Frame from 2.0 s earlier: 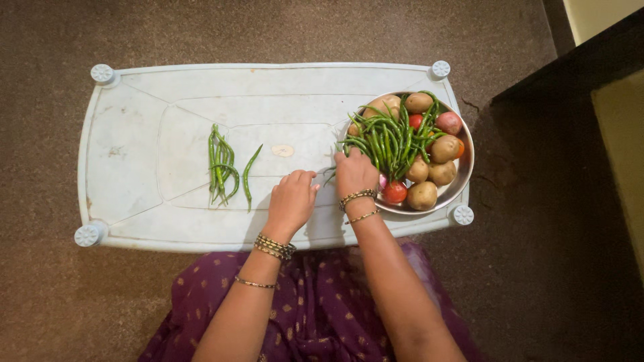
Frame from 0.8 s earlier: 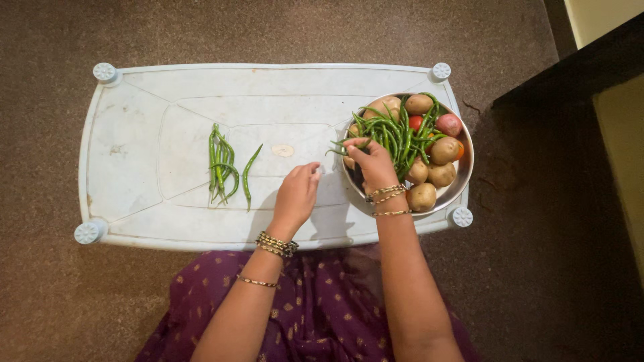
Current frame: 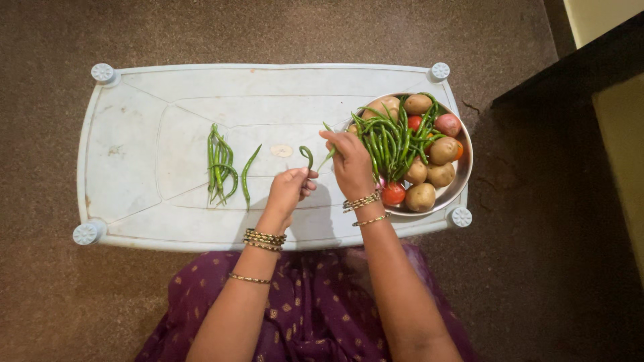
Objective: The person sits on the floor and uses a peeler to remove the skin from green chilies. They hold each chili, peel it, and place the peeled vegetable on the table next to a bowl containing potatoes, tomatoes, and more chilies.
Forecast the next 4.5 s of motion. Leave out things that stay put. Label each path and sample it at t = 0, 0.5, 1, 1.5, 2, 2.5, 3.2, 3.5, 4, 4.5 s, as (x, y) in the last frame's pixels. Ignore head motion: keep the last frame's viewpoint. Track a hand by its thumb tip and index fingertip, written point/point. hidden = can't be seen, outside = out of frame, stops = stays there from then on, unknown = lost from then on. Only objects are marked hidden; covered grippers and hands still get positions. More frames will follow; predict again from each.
small black cloth: (327, 175) (319, 175) (325, 171) (329, 167) (316, 170) (317, 172) (318, 173) (307, 162) (322, 158) (324, 159)
pair of green chilies, one curled: (317, 154) (313, 152) (311, 153) (312, 157) (311, 155) (322, 160) (313, 159) (297, 152) (314, 156) (311, 162)
left hand: (305, 170)/(315, 178) (310, 172)/(322, 178) (312, 173)/(321, 179) (310, 174)/(313, 180) (306, 180)/(305, 181) (320, 189)/(318, 193) (315, 187)/(311, 190) (300, 180)/(298, 183) (316, 187)/(314, 189) (310, 181)/(304, 185)
right hand: (331, 147)/(321, 134) (323, 159)/(312, 146) (320, 162)/(311, 149) (339, 146)/(335, 142) (306, 167)/(303, 160) (323, 157)/(321, 149) (320, 153)/(315, 149) (300, 169)/(295, 164) (313, 161)/(310, 156) (338, 148)/(328, 146)

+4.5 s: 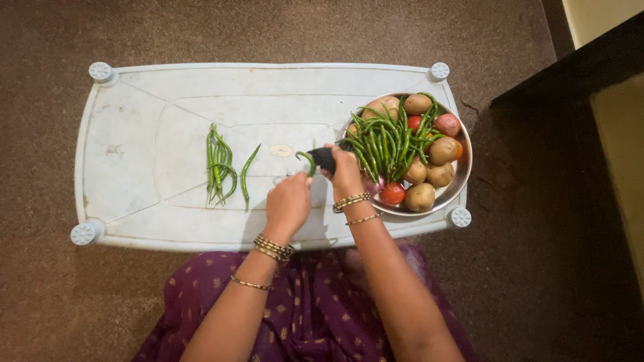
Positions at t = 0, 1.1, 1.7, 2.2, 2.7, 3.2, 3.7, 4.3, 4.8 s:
small black cloth: (323, 159) (323, 158) (332, 153) (299, 165) (314, 165) (325, 162) (303, 156) (313, 158) (321, 164)
pair of green chilies, one curled: (310, 162) (314, 160) (328, 171) (301, 154) (314, 159) (327, 171) (295, 150) (305, 158) (316, 162)
left hand: (309, 181)/(303, 185) (314, 189)/(314, 189) (323, 192)/(317, 195) (299, 176)/(299, 178) (312, 186)/(311, 187) (321, 192)/(316, 195) (297, 174)/(297, 179) (309, 184)/(306, 186) (319, 192)/(318, 196)
right hand: (337, 147)/(327, 145) (314, 157)/(311, 151) (339, 142)/(330, 145) (300, 166)/(295, 164) (315, 157)/(311, 151) (336, 145)/(326, 148) (297, 165)/(288, 162) (310, 157)/(302, 156) (325, 148)/(318, 149)

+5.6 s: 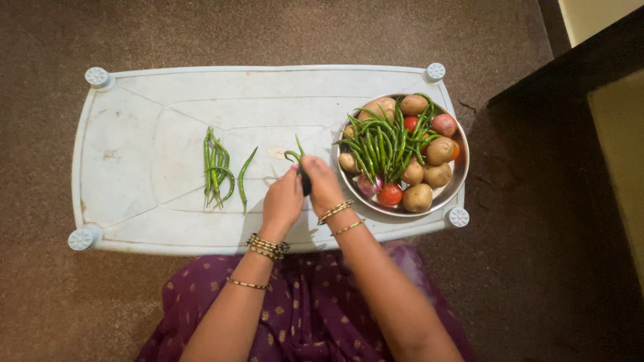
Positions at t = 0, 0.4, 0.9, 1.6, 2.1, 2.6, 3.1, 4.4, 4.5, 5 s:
small black cloth: (305, 181) hidden hidden (358, 170) (404, 156) (380, 169) (357, 181) (311, 180) (310, 185) (330, 175)
pair of green chilies, one curled: (297, 154) (303, 156) (317, 178) (221, 169) (223, 174) stops
pair of long green chilies: hidden hidden hidden hidden hidden hidden (374, 149) (304, 162) (303, 162) (324, 164)
left hand: (300, 176)/(296, 181) (305, 182)/(303, 184) (315, 199)/(311, 202) (232, 170)/(219, 172) (259, 183)/(247, 182) (291, 194)/(277, 189) (305, 200)/(291, 193) (303, 175)/(308, 183) (305, 178)/(308, 187) (316, 187)/(324, 185)
right hand: (308, 163)/(303, 158) (306, 162)/(298, 162) (326, 145)/(320, 149) (368, 147)/(364, 145) (394, 155)/(402, 139) (363, 170)/(369, 163) (361, 171)/(370, 164) (316, 165)/(309, 155) (310, 167)/(303, 164) (331, 153)/(325, 153)

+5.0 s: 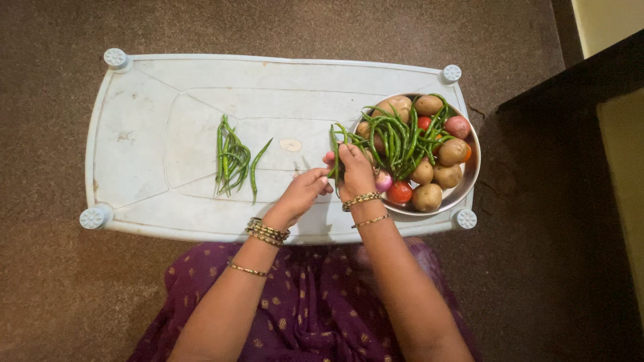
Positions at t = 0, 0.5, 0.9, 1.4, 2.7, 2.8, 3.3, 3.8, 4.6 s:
small black cloth: (340, 167) (327, 172) (330, 169) (316, 162) (345, 151) (356, 149) (343, 150) (312, 155) (341, 148)
pair of long green chilies: (335, 156) (331, 153) (328, 155) (321, 143) (339, 165) (346, 171) (340, 169) (308, 137) (335, 159)
left hand: (326, 178)/(334, 177) (332, 183)/(324, 172) (321, 174)/(322, 176) (309, 169)/(310, 172) (335, 184)/(328, 189) (339, 190)/(332, 193) (336, 188)/(330, 195) (315, 173)/(317, 181) (335, 185)/(328, 188)
right hand: (343, 145)/(336, 145) (332, 150)/(332, 147) (334, 150)/(328, 153) (311, 162)/(305, 165) (344, 143)/(339, 144) (352, 139)/(347, 141) (351, 139)/(340, 144) (317, 155)/(307, 153) (337, 146)/(331, 143)

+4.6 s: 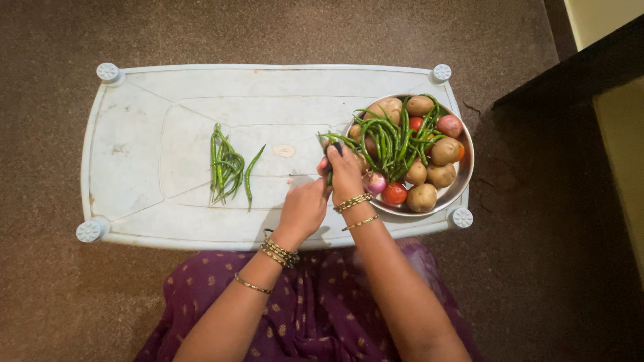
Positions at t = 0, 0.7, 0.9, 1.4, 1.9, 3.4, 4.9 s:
small black cloth: (335, 150) (334, 151) (313, 166) (319, 161) (341, 152) (335, 152) (308, 167)
pair of long green chilies: (329, 161) (332, 166) (307, 139) (314, 145) (333, 164) (330, 162) (306, 140)
left hand: (330, 187)/(323, 191) (327, 190)/(321, 194) (307, 176)/(306, 179) (315, 180)/(314, 183) (331, 192)/(324, 195) (325, 182)/(325, 196) (308, 173)/(316, 179)
right hand: (330, 148)/(325, 145) (337, 144)/(328, 145) (312, 158)/(305, 160) (311, 160)/(308, 158) (331, 148)/(329, 148) (330, 146)/(325, 145) (304, 169)/(299, 164)

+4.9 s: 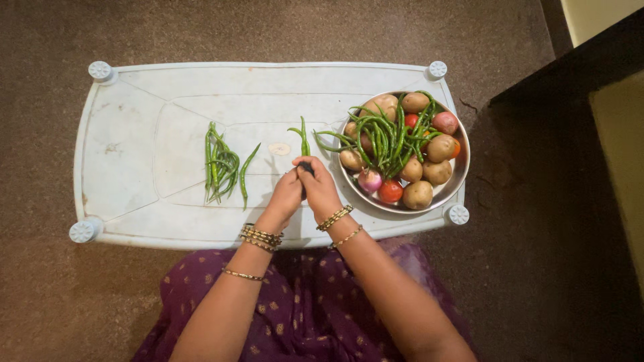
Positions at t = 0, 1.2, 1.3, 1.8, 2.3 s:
pair of long green chilies: (303, 140) (287, 136) (285, 135) (269, 131) (268, 131)
left hand: (305, 173)/(313, 179) (295, 161)/(305, 164) (294, 162)/(305, 164) (281, 157)/(291, 160) (281, 156)/(291, 159)
right hand: (301, 169)/(295, 164) (323, 149)/(307, 142) (320, 149)/(304, 144) (313, 164)/(311, 152) (303, 163)/(306, 148)

